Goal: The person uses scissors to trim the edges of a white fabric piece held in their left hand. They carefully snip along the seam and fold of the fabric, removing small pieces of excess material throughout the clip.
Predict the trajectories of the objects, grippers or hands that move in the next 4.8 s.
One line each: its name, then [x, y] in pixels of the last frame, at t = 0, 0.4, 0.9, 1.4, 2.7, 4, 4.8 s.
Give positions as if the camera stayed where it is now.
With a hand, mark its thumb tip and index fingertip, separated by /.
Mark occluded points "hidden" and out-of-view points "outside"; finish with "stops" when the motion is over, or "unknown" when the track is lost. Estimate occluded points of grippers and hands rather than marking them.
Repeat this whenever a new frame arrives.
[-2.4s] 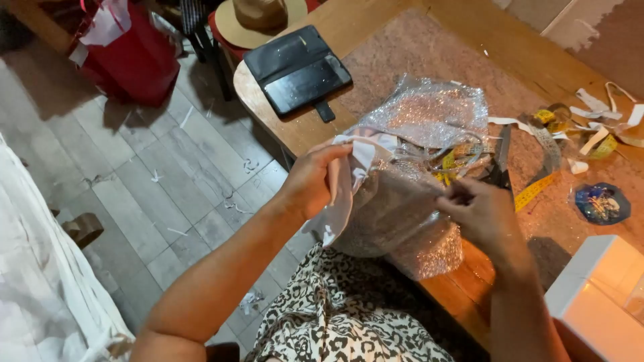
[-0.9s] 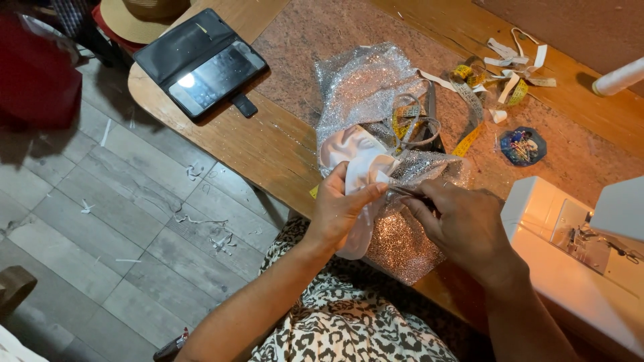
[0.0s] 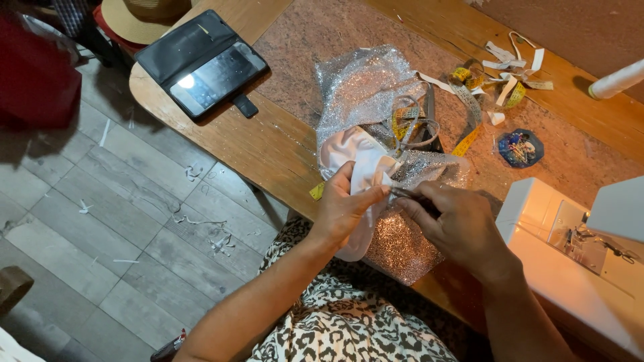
white and silver glitter fabric garment: [374, 167] [380, 160] [378, 153] stops
blue-handled thread snips: [413, 196] [423, 193] [423, 178] [420, 183] [418, 182] [405, 177] [414, 180]
left hand: [393, 191]/[382, 174] [396, 188]/[391, 168] [381, 166]/[359, 153] [395, 181]/[387, 178] [390, 175]/[390, 179] [382, 182]/[385, 184] [383, 178]/[385, 176]
right hand: [401, 197]/[413, 206] [396, 185]/[408, 201] [399, 175]/[405, 182] [405, 184]/[412, 184] [407, 183]/[414, 183] [398, 183]/[413, 186] [392, 184]/[399, 176]

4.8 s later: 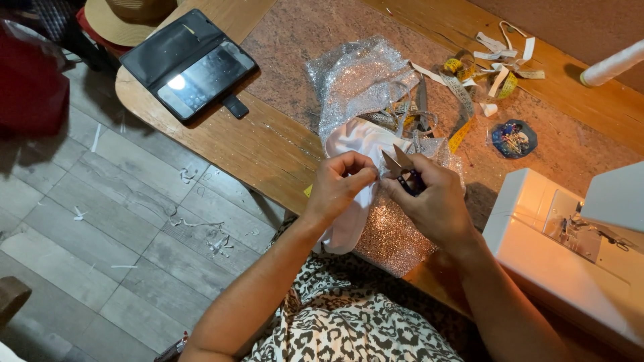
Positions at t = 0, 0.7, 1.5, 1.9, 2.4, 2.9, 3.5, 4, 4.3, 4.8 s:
blue-handled thread snips: [406, 175] [424, 167] [428, 154] [432, 186] [424, 174] [418, 183] [425, 184] [404, 195] [413, 206] [405, 178]
left hand: [375, 174]/[377, 172] [387, 186]/[355, 201] [383, 159]/[376, 161] [388, 168]/[378, 161] [387, 170]/[380, 161] [398, 178]/[383, 157] [383, 162]/[365, 146] [373, 128]/[348, 125] [367, 130]/[353, 133] [370, 177]/[360, 154]
right hand: [385, 180]/[392, 171] [402, 168]/[404, 173] [404, 151]/[401, 157] [393, 194]/[398, 179] [391, 170]/[395, 172] [394, 180]/[397, 187] [401, 183]/[393, 190] [386, 199]/[376, 199] [383, 214]/[384, 202] [377, 180]/[376, 172]

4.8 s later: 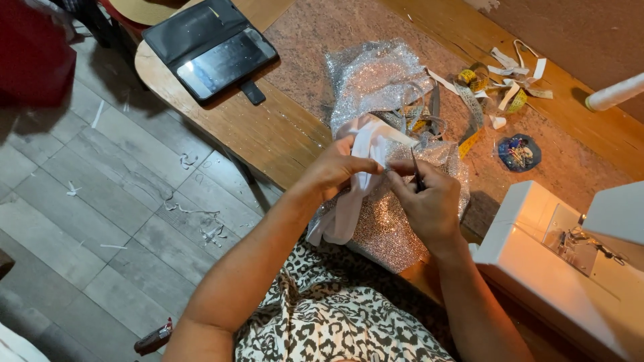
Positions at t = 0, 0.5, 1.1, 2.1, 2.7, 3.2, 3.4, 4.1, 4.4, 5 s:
blue-handled thread snips: [418, 176] [418, 179] [415, 178] [417, 180] [421, 178] [422, 179] [422, 179] [426, 177] [431, 173] [435, 172]
left hand: [383, 173]/[373, 151] [386, 179]/[374, 149] [395, 171]/[382, 147] [384, 167]/[369, 146] [386, 170]/[374, 142] [388, 175]/[375, 142] [390, 174]/[377, 142] [392, 177]/[380, 146] stops
right hand: [390, 176]/[390, 168] [396, 172]/[393, 168] [398, 176]/[393, 177] [397, 173]/[397, 171] [402, 172]/[401, 173] [400, 174]/[400, 174] [402, 175]/[400, 175] [401, 174]/[401, 177] [410, 172]/[407, 174] [407, 170]/[406, 170]

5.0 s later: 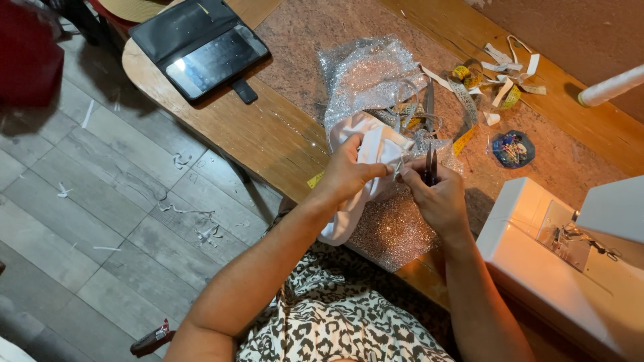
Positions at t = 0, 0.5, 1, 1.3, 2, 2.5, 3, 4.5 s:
white and silver glitter fabric garment: [378, 150] [378, 148] [378, 148] [377, 148] [378, 149] [378, 149] [377, 148] [443, 224]
blue-handled thread snips: [430, 170] [429, 166] [424, 177] [430, 174] [425, 175] [428, 161] [421, 168] [483, 264]
left hand: [390, 173]/[377, 149] [391, 170]/[374, 151] [392, 169]/[374, 143] [383, 170]/[368, 144] [394, 169]/[376, 145] [392, 167]/[364, 141] [392, 164]/[375, 148] [451, 234]/[437, 209]
right hand: [402, 168]/[401, 168] [402, 168]/[400, 171] [400, 167]/[396, 163] [405, 174]/[402, 165] [400, 175]/[406, 171] [418, 173]/[416, 159] [401, 181]/[407, 177] [468, 279]/[465, 257]

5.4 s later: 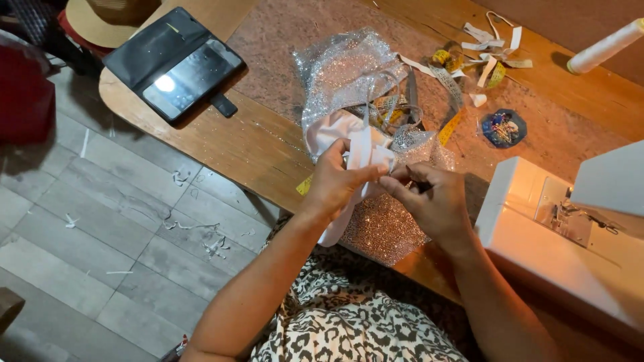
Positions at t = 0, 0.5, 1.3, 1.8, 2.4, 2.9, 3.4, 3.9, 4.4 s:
white and silver glitter fabric garment: [374, 153] [370, 151] [355, 145] [359, 143] [359, 141] [361, 148] stops
blue-handled thread snips: [421, 185] [422, 183] [388, 178] [399, 186] [419, 169] [409, 158] [410, 154] [408, 153] [428, 169]
left hand: [386, 169]/[370, 151] [384, 169]/[365, 149] [367, 161]/[350, 149] [366, 157]/[349, 147] [376, 153]/[355, 145] [379, 167]/[364, 147] [385, 181]/[368, 152] [380, 180]/[367, 147] [378, 168]/[363, 150]
right hand: [383, 184]/[390, 180] [396, 178]/[390, 182] [378, 172]/[371, 175] [386, 187]/[381, 189] [381, 168]/[390, 171] [378, 161]/[385, 165] [376, 153]/[383, 160] [380, 153]/[383, 157] [396, 167]/[396, 168]

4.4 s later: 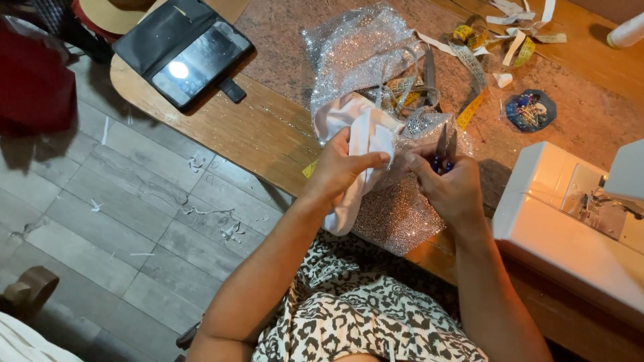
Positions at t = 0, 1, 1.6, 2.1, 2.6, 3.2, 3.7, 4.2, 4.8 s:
blue-handled thread snips: [443, 157] [429, 156] [425, 160] [428, 159] [431, 157] [430, 157] [431, 159] [430, 161] [420, 197]
right hand: [408, 155]/[408, 155] [402, 160]/[402, 160] [394, 162]/[399, 169] [401, 160]/[400, 162] [400, 152]/[401, 156] [398, 155]/[398, 158] [402, 159]/[402, 158] [402, 154]/[399, 153] [428, 174]/[399, 181]

